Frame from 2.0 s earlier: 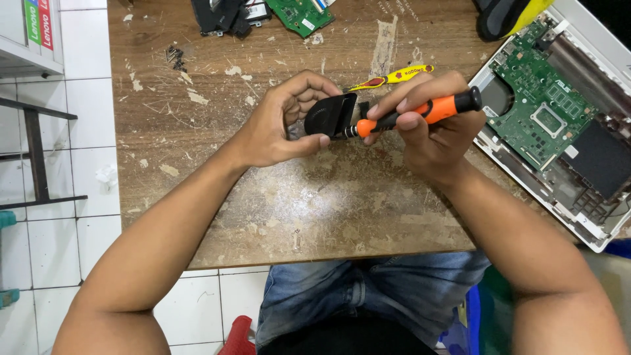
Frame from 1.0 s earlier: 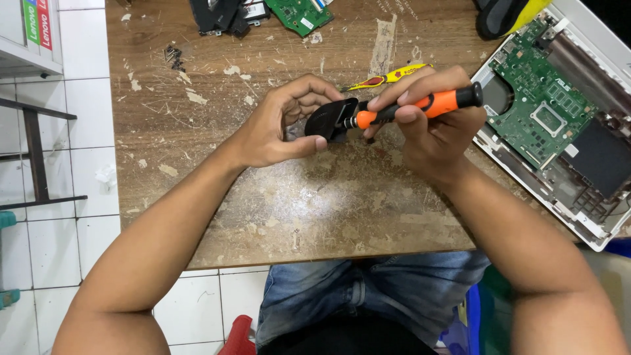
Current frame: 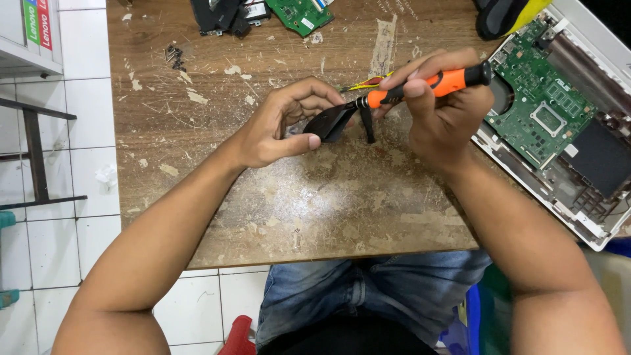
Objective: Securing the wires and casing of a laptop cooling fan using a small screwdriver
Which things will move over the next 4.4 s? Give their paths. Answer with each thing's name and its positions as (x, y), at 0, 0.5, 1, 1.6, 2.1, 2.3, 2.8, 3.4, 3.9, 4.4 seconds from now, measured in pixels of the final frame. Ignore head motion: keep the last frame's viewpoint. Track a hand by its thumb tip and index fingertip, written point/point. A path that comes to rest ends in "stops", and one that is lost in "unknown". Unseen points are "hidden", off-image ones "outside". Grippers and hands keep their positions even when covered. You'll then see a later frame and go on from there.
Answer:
orange and black screwdriver: (414, 90) (412, 89) (413, 91) (408, 104) (406, 107) (408, 101) (402, 105) (407, 104) (403, 102) (409, 97)
right hand: (414, 85)/(418, 76) (413, 83)/(416, 77) (411, 84)/(416, 79) (406, 104)/(408, 91) (399, 108)/(404, 94) (401, 96)/(406, 91) (397, 102)/(401, 96) (399, 99)/(406, 93) (390, 100)/(400, 95) (409, 93)/(409, 83)

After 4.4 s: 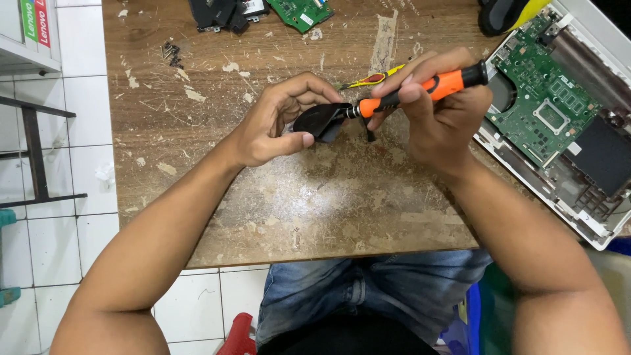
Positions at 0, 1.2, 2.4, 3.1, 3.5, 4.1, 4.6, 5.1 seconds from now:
black laptop cooling fan: (321, 121) (320, 120) (306, 77) (314, 88) (318, 92) (331, 98) (337, 105) (335, 111)
orange and black screwdriver: (410, 95) (397, 103) (379, 76) (357, 101) (351, 101) stops
small black brush: (368, 123) (368, 123) (368, 123) (368, 123) (362, 115) (354, 155) (328, 101) (320, 121)
left hand: (310, 142)/(338, 103) (310, 139)/(337, 102) (321, 99)/(307, 52) (328, 97)/(315, 51) (325, 96)/(317, 59) (319, 109)/(331, 72) (330, 132)/(347, 80) (331, 137)/(349, 88)
right hand: (410, 91)/(410, 81) (390, 100)/(398, 91) (374, 62)/(386, 42) (350, 100)/(364, 85) (360, 128)/(386, 116) (374, 162)/(361, 155) (356, 105)/(366, 93) (344, 116)/(347, 116)

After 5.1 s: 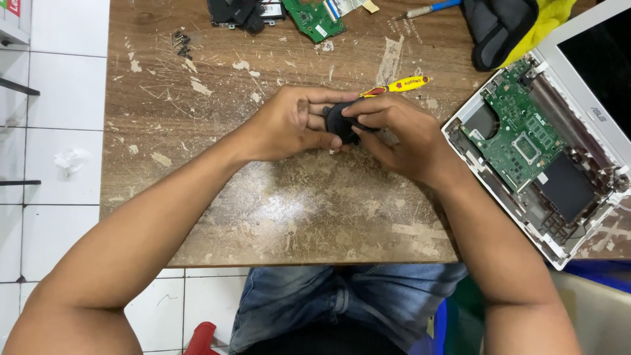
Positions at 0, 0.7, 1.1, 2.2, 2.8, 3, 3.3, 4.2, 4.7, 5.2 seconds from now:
small black brush: (363, 126) (354, 132) (357, 122) (359, 126) (360, 126) (366, 123) (373, 106) (378, 115) (382, 103) (377, 106)
left hand: (338, 145)/(359, 101) (337, 149)/(358, 105) (337, 147)/(357, 103) (334, 143)/(352, 102) (341, 136)/(355, 93) (342, 143)/(358, 100) (339, 142)/(355, 106) (337, 129)/(348, 91) (343, 137)/(350, 90) (344, 141)/(350, 107)
right hand: (353, 127)/(358, 127) (348, 127)/(351, 128) (350, 122)/(354, 123) (348, 126)/(352, 129) (347, 128)/(351, 127) (349, 126)/(355, 126) (364, 111)/(371, 112) (357, 118)/(365, 117) (366, 106)/(375, 105) (361, 112)/(373, 107)

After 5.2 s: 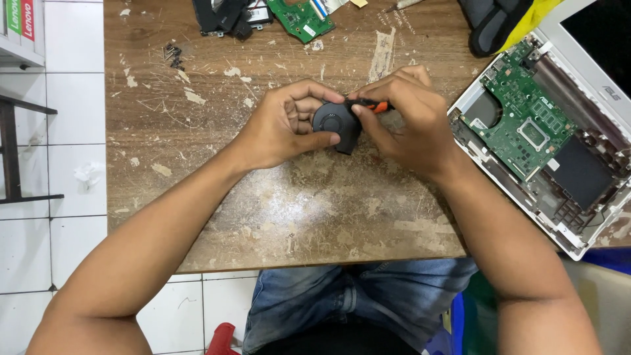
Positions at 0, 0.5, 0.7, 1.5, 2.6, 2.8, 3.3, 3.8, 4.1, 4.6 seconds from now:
black laptop cooling fan: (337, 125) (332, 125) (331, 127) (329, 116) (337, 137) (339, 144) (338, 135) (336, 116) (337, 115) (324, 121)
small black brush: (363, 103) (357, 115) (357, 114) (352, 129) (340, 142) (345, 132) (353, 119) (365, 108) (348, 127) (377, 93)
left hand: (338, 139)/(340, 105) (334, 125)/(329, 104) (333, 128)/(334, 96) (330, 127)/(330, 79) (331, 157)/(345, 114) (332, 160)/(343, 123) (335, 153)/(343, 115) (334, 133)/(337, 91) (335, 138)/(340, 97) (335, 124)/(332, 93)
right hand: (352, 109)/(363, 104) (347, 122)/(353, 114) (348, 118)/(350, 115) (342, 133)/(346, 131) (330, 145)/(334, 142) (334, 133)/(339, 131) (343, 119)/(352, 119) (354, 110)/(368, 113) (337, 130)/(346, 127) (369, 99)/(368, 93)

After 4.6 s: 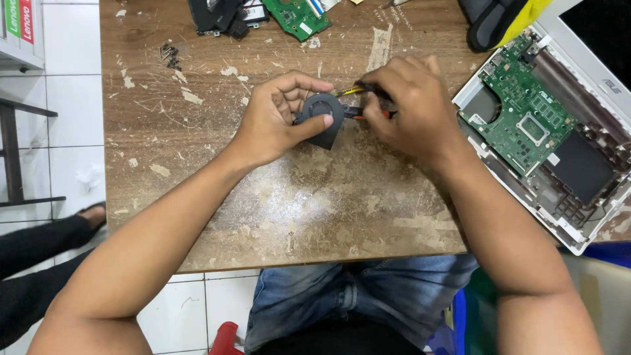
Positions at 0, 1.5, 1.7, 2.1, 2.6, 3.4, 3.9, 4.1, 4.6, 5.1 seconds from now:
black laptop cooling fan: (320, 119) (314, 108) (318, 112) (323, 118) (324, 125) (326, 113) (324, 101) (326, 98) (316, 92) (319, 94)
yellow toothbrush: (355, 90) (369, 102) (365, 105) (357, 105) (365, 113) (360, 103) (350, 98) (347, 106) (353, 111) (354, 107)
left hand: (332, 122)/(328, 91) (333, 125)/(317, 108) (334, 128)/(327, 107) (335, 135)/(334, 114) (339, 136)/(338, 127) (339, 127)/(338, 109) (329, 118)/(335, 96) (324, 115)/(335, 93) (313, 91)/(324, 87) (319, 93)/(325, 92)
right hand: (366, 97)/(364, 90) (365, 100)/(371, 102) (354, 105)/(369, 111) (352, 105)/(367, 112) (362, 112)/(374, 117) (358, 102)/(368, 112) (350, 100)/(358, 105) (347, 104)/(354, 111) (350, 109)/(362, 115) (350, 107)/(358, 115)

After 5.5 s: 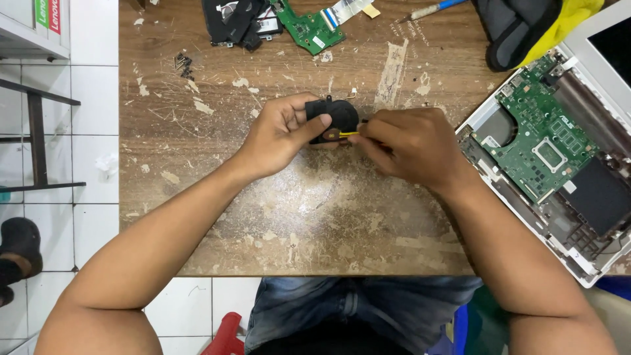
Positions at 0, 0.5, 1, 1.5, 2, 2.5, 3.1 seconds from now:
black laptop cooling fan: (331, 119) (332, 122) (337, 130) (328, 114) (324, 106) (327, 113) (329, 118)
yellow toothbrush: (360, 134) (361, 128) (367, 118) (375, 111) (363, 126) (358, 129) (356, 135)
left hand: (332, 117)/(340, 116) (327, 112)/(340, 117) (330, 121)/(347, 126) (328, 120)/(339, 106) (322, 107)/(331, 97) (324, 106)/(334, 107) (326, 110)/(334, 116)
right hand: (357, 131)/(364, 137) (360, 127)/(367, 133) (365, 118)/(369, 124) (371, 110)/(377, 118) (361, 125)/(365, 132) (354, 130)/(359, 135) (354, 132)/(363, 139)

